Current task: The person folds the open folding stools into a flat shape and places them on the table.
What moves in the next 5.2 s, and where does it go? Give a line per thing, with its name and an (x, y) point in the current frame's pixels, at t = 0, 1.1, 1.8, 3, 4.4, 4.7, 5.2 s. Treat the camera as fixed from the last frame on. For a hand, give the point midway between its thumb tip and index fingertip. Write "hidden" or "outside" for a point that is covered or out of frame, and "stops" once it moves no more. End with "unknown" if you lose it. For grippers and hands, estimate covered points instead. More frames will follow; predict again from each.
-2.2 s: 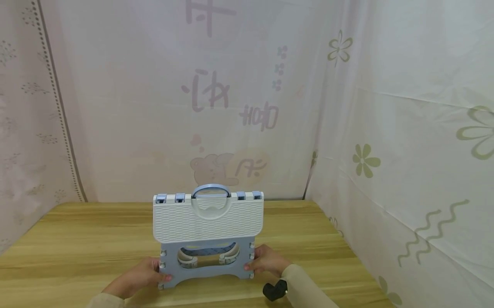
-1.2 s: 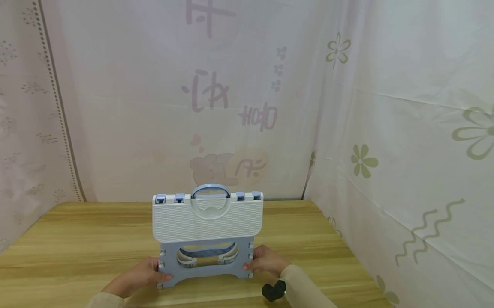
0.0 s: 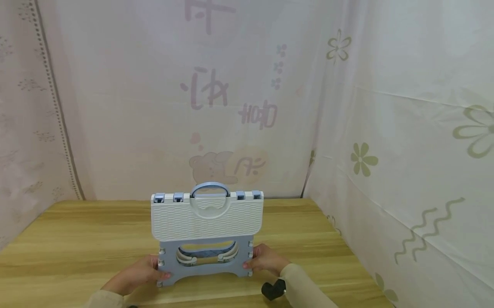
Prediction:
left hand: (180, 274) (176, 270) (173, 264) stops

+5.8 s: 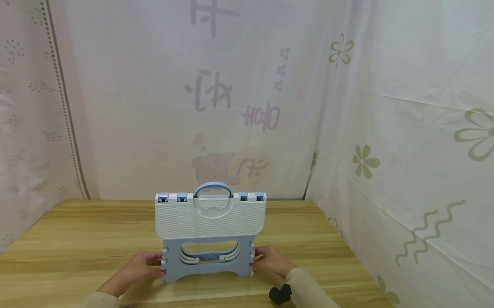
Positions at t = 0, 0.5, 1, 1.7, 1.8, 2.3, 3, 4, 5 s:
left hand: (174, 265) (175, 265) (175, 266) (174, 266) (174, 266) (174, 266) (180, 263) (181, 268) (180, 277)
right hand: (256, 261) (257, 261) (257, 261) (257, 261) (257, 262) (257, 262) (252, 257) (254, 266) (256, 273)

